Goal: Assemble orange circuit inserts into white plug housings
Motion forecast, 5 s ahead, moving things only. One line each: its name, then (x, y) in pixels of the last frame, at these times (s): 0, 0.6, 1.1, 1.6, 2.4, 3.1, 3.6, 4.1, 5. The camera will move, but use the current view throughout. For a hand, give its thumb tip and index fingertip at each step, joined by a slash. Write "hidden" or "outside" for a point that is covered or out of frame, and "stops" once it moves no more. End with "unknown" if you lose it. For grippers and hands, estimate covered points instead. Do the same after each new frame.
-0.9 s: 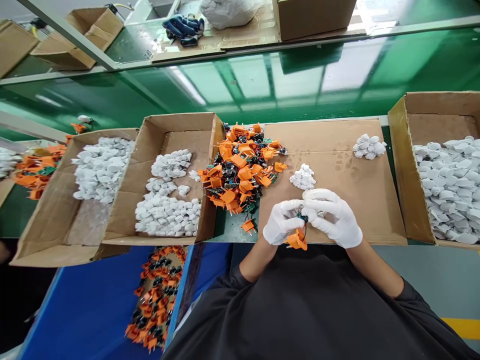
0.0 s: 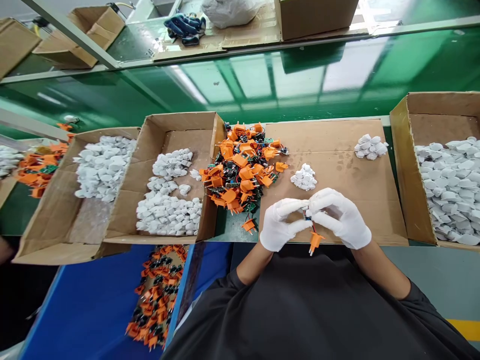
orange plug insert with circuit board: (314, 235) (315, 231) (302, 233) (309, 240) (314, 241) (311, 237) (318, 239) (315, 233) (323, 221)
white plug housing: (308, 213) (307, 211) (306, 209) (310, 224) (311, 223) (311, 220) (312, 221) (305, 215) (304, 215)
left hand: (314, 225)/(310, 204) (311, 224)/(312, 208) (304, 217)/(304, 197) (314, 241)/(311, 215) (317, 230)/(314, 217) (314, 226)/(313, 213) (318, 234)/(314, 212) (315, 223)/(310, 210) (311, 223)/(315, 211)
right hand: (311, 216)/(312, 215) (307, 216)/(311, 214) (311, 215)/(305, 206) (309, 227)/(307, 212) (307, 230)/(304, 209) (307, 226)/(299, 207) (306, 222)/(300, 206) (302, 222)/(294, 201) (302, 227)/(301, 199)

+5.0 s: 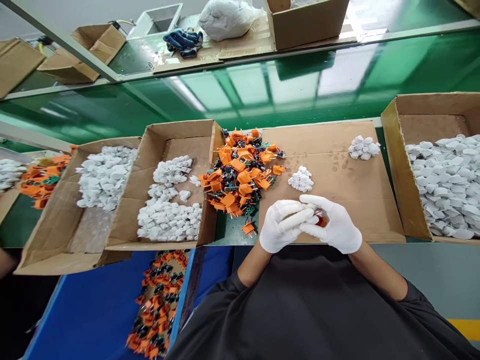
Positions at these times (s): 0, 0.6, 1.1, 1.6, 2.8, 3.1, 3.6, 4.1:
orange plug insert with circuit board: (319, 220) (314, 230) (313, 230) (314, 231) (314, 234) (311, 233) (306, 233) (307, 244)
white plug housing: (302, 215) (301, 215) (302, 218) (303, 222) (306, 217) (303, 212) (295, 215) (294, 227)
left hand: (308, 222)/(311, 210) (308, 218)/(306, 205) (311, 222)/(310, 207) (310, 222)/(311, 210) (313, 225)/(312, 211) (312, 222)/(308, 207) (303, 230)/(299, 207) (303, 238)/(300, 221)
right hand: (300, 226)/(298, 199) (301, 221)/(296, 199) (304, 220)/(300, 204) (307, 213)/(302, 209) (302, 214)/(294, 199) (301, 213)/(294, 197) (303, 224)/(296, 200) (300, 226)/(295, 212)

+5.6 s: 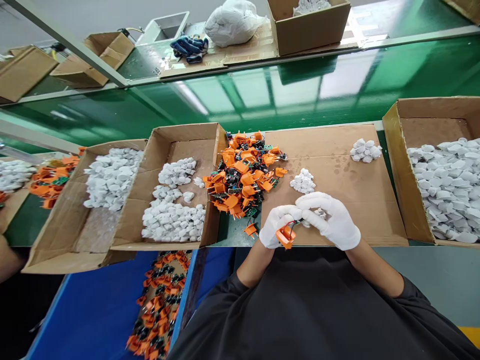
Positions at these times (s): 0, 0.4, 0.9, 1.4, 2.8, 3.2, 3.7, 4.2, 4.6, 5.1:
orange plug insert with circuit board: (287, 235) (289, 237) (306, 234) hidden (304, 210) (307, 211) (306, 228) (302, 228) (301, 218) (306, 228)
white plug housing: (304, 220) (301, 219) (297, 217) (300, 216) (300, 211) (298, 211) stops
right hand: (304, 211)/(297, 211) (301, 221)/(291, 217) (302, 222)/(301, 222) (301, 220)/(308, 212) (302, 216)/(304, 199) (301, 216)/(298, 202) (297, 220)/(293, 206) (297, 216)/(292, 203) (293, 220)/(287, 204) (298, 215)/(293, 211)

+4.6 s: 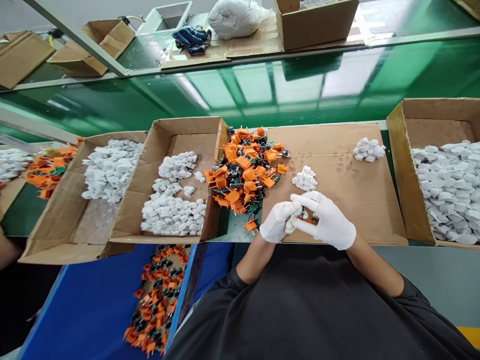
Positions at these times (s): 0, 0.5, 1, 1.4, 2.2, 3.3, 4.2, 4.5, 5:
orange plug insert with circuit board: (303, 215) (310, 223) (306, 204) (305, 213) (296, 223) hidden (276, 107) stops
white plug housing: (296, 208) (301, 206) (303, 197) (301, 197) (291, 203) hidden (283, 98) stops
left hand: (299, 201)/(293, 220) (299, 206)/(296, 230) (300, 198)/(301, 216) (289, 193)/(294, 224) (293, 199)/(297, 216) (299, 204)/(307, 199) (308, 212)/(314, 205) (308, 212)/(313, 205) (315, 212)/(314, 211)
right hand: (295, 217)/(289, 201) (301, 212)/(295, 208) (299, 211)/(294, 200) (300, 211)/(294, 193) (295, 219)/(291, 190) unknown

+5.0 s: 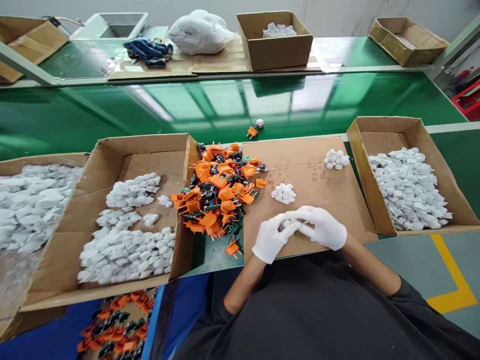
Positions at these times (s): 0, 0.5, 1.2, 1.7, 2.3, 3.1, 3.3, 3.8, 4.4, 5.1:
orange plug insert with circuit board: (233, 248) (233, 248) (233, 248) (233, 248) (233, 248) (232, 243) (235, 244) (291, 231) (287, 220) (298, 229)
white plug housing: hidden hidden hidden hidden hidden (307, 201) (307, 206) (305, 219) (304, 220) (296, 214)
left hand: (298, 223)/(297, 222) (291, 219)/(288, 206) (291, 220)/(289, 208) (303, 222)/(310, 233) (280, 208)/(282, 207) (234, 237)/(227, 228) (236, 237)/(230, 232) (284, 216)/(285, 211) (286, 218)/(286, 213) (287, 221)/(283, 213)
right hand: (296, 224)/(286, 217) (337, 167)/(335, 161) (329, 163)/(330, 160) (296, 232)/(286, 218) (305, 209)/(301, 207) (308, 205)/(310, 194) (310, 205)/(308, 199) (292, 218)/(285, 213) (292, 220)/(290, 218) (290, 219)/(289, 211)

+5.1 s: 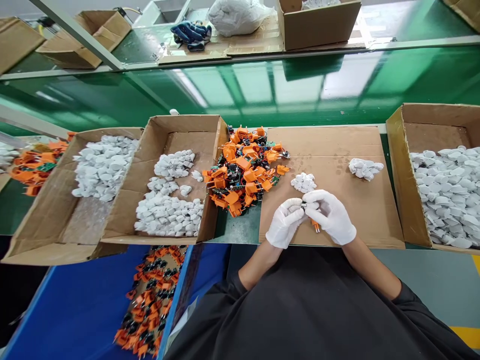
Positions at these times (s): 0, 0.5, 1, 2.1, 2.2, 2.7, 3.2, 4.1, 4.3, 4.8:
orange plug insert with circuit board: (313, 220) (308, 220) (308, 209) (308, 219) (309, 220) (296, 229) (301, 230) (300, 237) (299, 242) (308, 239)
white plug housing: (314, 205) hidden hidden hidden hidden (303, 214) (304, 215) (306, 217) (306, 218) (309, 220)
left hand: (304, 210)/(300, 202) (308, 218)/(298, 204) (299, 209)/(297, 197) (301, 213)/(299, 196) (303, 214)/(300, 198) (299, 208)/(302, 204) (304, 216)/(307, 211) (304, 223)/(308, 227) (306, 227)/(310, 228) (315, 235)/(310, 217)
right hand: (307, 209)/(307, 201) (309, 211)/(302, 210) (304, 213)/(304, 201) (305, 217)/(300, 208) (306, 214)/(303, 208) (302, 217)/(296, 208) (306, 213)/(299, 208) (309, 225)/(301, 217) (311, 225)/(301, 215) (313, 226)/(306, 218)

